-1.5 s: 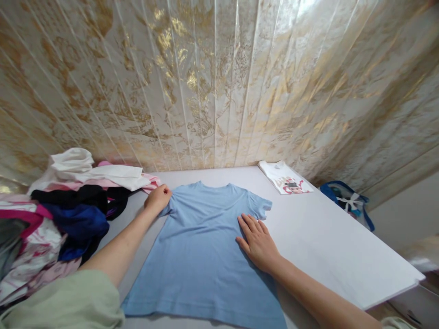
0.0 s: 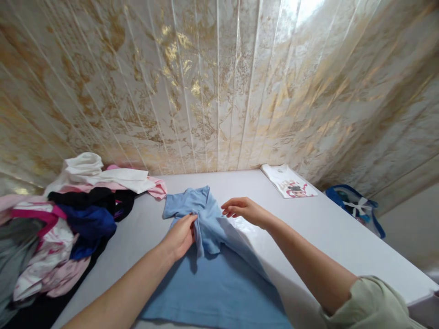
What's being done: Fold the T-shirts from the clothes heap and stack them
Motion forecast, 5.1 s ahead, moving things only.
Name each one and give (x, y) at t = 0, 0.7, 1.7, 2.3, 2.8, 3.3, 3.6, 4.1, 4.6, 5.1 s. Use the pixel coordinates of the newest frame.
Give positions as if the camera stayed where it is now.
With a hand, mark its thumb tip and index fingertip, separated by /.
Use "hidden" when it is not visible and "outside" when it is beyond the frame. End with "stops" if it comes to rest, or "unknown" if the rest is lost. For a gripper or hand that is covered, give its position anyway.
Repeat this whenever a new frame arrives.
light blue T-shirt: (213, 256) (196, 258) (223, 219) (209, 231) (210, 244) (210, 244) (210, 244) (210, 244) (210, 244) (213, 247)
left hand: (201, 217)/(203, 215) (171, 226)/(175, 221) unknown
right hand: (226, 211)/(220, 210) (217, 194)/(213, 194) (298, 105)/(298, 117) (221, 230)/(218, 214) (235, 251)/(229, 229) (233, 260)/(228, 235) (229, 243)/(226, 225) (212, 209)/(214, 197) (231, 201)/(235, 191) (232, 201)/(235, 193)

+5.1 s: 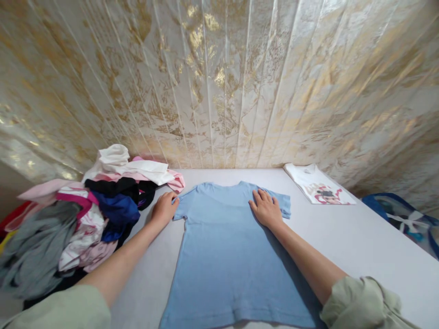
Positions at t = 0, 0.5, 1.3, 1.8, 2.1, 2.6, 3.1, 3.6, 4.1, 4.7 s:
light blue T-shirt: (230, 247) (231, 248) (231, 248) (231, 248) (231, 248) (231, 248) (229, 239) (230, 238) stops
left hand: (176, 198)/(177, 199) (208, 207)/(202, 196) (217, 226)/(210, 209) (230, 218)/(230, 206) (236, 219)/(236, 206) (233, 216)/(230, 204) (237, 215)/(235, 202) (238, 214)/(235, 202) (234, 210)/(227, 198) (228, 192)/(226, 185)
right hand: (251, 201)/(254, 191) (251, 200)/(254, 191) (253, 218)/(254, 204) (239, 220)/(238, 206) (237, 203)/(234, 197) (233, 193)/(231, 185) (226, 184)/(224, 183) (228, 177)/(226, 177) (224, 181)/(224, 180) (241, 183)/(243, 176)

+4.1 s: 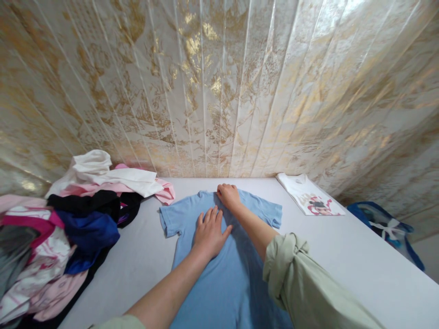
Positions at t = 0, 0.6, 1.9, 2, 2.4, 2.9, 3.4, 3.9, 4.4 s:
left hand: (230, 225)/(222, 211) (223, 205)/(221, 197) (197, 211)/(203, 209) (198, 213)/(203, 211) (200, 207)/(202, 207) (206, 207)/(204, 199) (227, 240)/(225, 220) outside/(233, 291) outside/(214, 305)
right hand: (218, 193)/(218, 191) (236, 195)/(238, 186) (247, 209)/(242, 203) (248, 212)/(241, 206) (247, 207)/(239, 205) (237, 209)/(238, 198) (247, 224)/(245, 208) (270, 307)/(256, 274) outside/(287, 315)

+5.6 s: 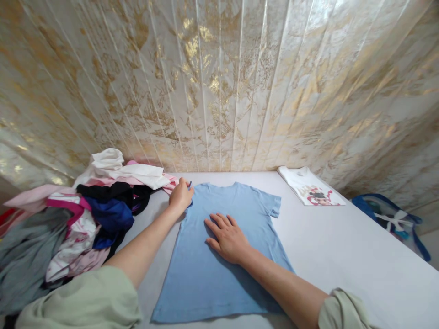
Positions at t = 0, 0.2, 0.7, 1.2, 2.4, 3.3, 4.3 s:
light blue T-shirt: (219, 247) (220, 247) (220, 248) (230, 246) (229, 245) (222, 246) (228, 245)
left hand: (191, 189)/(188, 186) (201, 188)/(198, 188) (203, 199)/(195, 191) (251, 227)/(246, 211) (260, 238)/(254, 219) (235, 287)/(240, 279) (195, 193)/(195, 189)

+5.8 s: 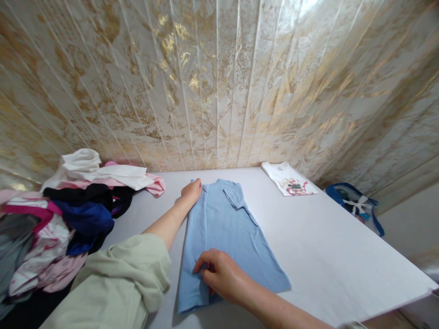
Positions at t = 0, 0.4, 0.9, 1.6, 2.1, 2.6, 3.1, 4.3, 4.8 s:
light blue T-shirt: (223, 239) (225, 236) (225, 235) (226, 235) (225, 235) (224, 242) (228, 237) (212, 239) (211, 244)
left hand: (201, 187)/(202, 185) (203, 187)/(206, 185) (200, 187)/(206, 187) (196, 187)/(199, 185) (205, 210)/(202, 200) (235, 193)/(238, 193) (242, 189)/(241, 190) (209, 195)/(213, 192) (206, 208)/(202, 208)
right hand: (208, 276)/(193, 276) (206, 276)/(192, 276) (206, 276)/(192, 277) (206, 272)/(195, 271) (205, 270)/(196, 262) (276, 258)/(278, 259) (270, 256)/(273, 259) (222, 291)/(212, 277) (215, 210)/(216, 210)

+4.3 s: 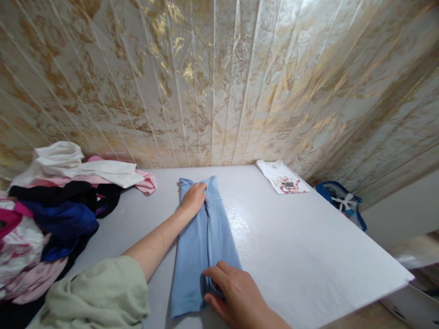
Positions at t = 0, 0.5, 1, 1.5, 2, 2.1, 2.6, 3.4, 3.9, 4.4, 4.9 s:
left hand: (203, 193)/(207, 190) (200, 207)/(195, 206) (198, 203)/(198, 206) (197, 254)/(197, 252) (184, 250)/(193, 244) (184, 239)/(193, 231) (192, 266)/(193, 258) (207, 301)/(207, 306) (203, 313)/(206, 307) outside/(214, 304) (206, 325)/(210, 292)
right hand: (215, 292)/(205, 278) (209, 209)/(210, 208) (207, 205)/(207, 205) (201, 192)/(201, 193) (199, 202)/(197, 200) (199, 223)/(195, 224) (231, 293)/(219, 288) (226, 300)/(219, 302) (221, 307)/(210, 299) (203, 260)/(205, 258) (208, 246)/(205, 241)

